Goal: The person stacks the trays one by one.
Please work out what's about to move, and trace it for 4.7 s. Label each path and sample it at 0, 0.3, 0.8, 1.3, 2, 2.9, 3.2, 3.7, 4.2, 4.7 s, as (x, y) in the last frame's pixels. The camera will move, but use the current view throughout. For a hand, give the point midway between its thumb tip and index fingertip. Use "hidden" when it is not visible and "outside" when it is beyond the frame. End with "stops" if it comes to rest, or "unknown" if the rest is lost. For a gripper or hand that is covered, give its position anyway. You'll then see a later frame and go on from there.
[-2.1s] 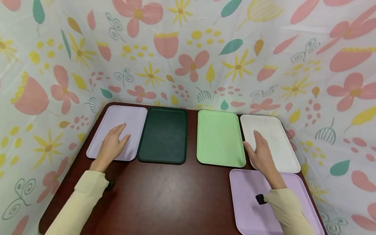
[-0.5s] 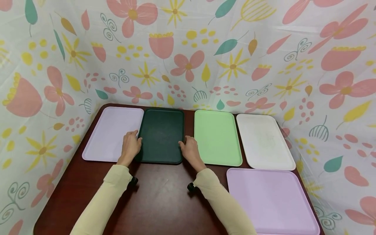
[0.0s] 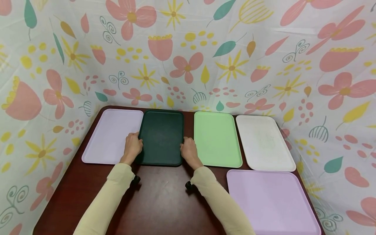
dark green tray: (160, 137) (160, 137) (162, 142) (164, 147) (164, 156) (164, 162) stops
left hand: (146, 135) (146, 136) (146, 139) (147, 146) (146, 154) (146, 158) stops
right hand: (189, 140) (189, 141) (190, 147) (191, 152) (193, 160) (196, 166) (195, 168) stops

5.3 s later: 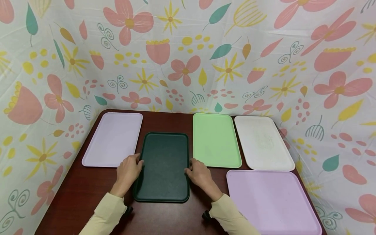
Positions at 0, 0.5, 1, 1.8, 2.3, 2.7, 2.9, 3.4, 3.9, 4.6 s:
left hand: (147, 157) (156, 151) (169, 146) (187, 140) (196, 137) (200, 136) (201, 137) (204, 138) (204, 139) (200, 136)
right hand: (194, 165) (203, 153) (216, 145) (236, 135) (239, 134) (240, 134) (240, 135) (241, 136) (239, 140) (241, 142)

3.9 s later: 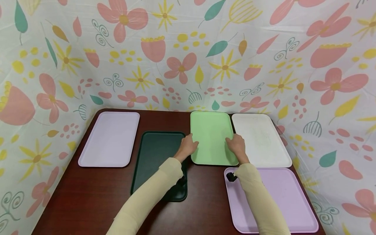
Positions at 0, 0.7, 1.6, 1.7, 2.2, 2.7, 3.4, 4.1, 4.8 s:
light green tray: (213, 138) (212, 137) (210, 136) (209, 137) (203, 138) (198, 141) (188, 144) (178, 147) (170, 152)
left hand: (201, 137) (197, 134) (194, 134) (193, 133) (186, 134) (180, 138) (170, 140) (158, 142) (150, 146)
right hand: (236, 138) (238, 139) (239, 136) (238, 136) (234, 136) (229, 138) (220, 139) (211, 142) (203, 146)

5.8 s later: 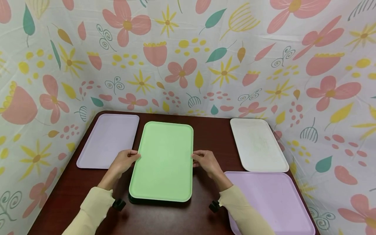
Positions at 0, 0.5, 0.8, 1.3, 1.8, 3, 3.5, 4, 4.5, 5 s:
light green tray: (164, 160) (165, 163) (164, 163) (163, 165) (162, 166) stops
left hand: (146, 154) (146, 158) (146, 158) (145, 161) (144, 162) (142, 162) stops
right hand: (197, 155) (196, 157) (196, 158) (194, 160) (192, 161) (191, 165) (191, 164) stops

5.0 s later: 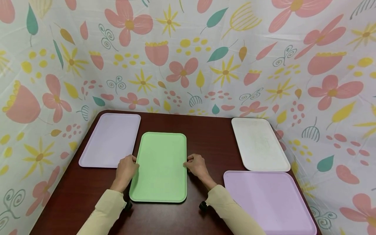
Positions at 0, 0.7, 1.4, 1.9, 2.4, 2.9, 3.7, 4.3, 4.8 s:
pale lavender tray: (111, 140) (111, 140) (111, 140) (111, 140) (112, 139) (112, 139) (112, 137) (105, 134) (118, 138)
left hand: (142, 163) (143, 163) (114, 145) (96, 142) (94, 145) (91, 152) (89, 145) (77, 142) (87, 146)
right hand: (191, 161) (191, 161) (191, 161) (189, 153) (172, 147) (163, 144) (158, 136) (156, 131) (162, 126)

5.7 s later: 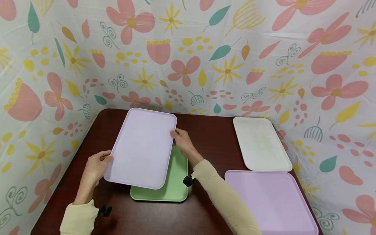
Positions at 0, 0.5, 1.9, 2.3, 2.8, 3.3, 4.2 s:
pale lavender tray: (142, 148) (152, 148) (162, 158) (162, 155) (161, 156) (161, 158) (161, 163)
left hand: (117, 154) (129, 152) (144, 144) (142, 141) (142, 142) (143, 144) (145, 149)
right hand: (175, 132) (184, 131) (193, 139) (193, 139) (193, 143) (193, 146) (192, 151)

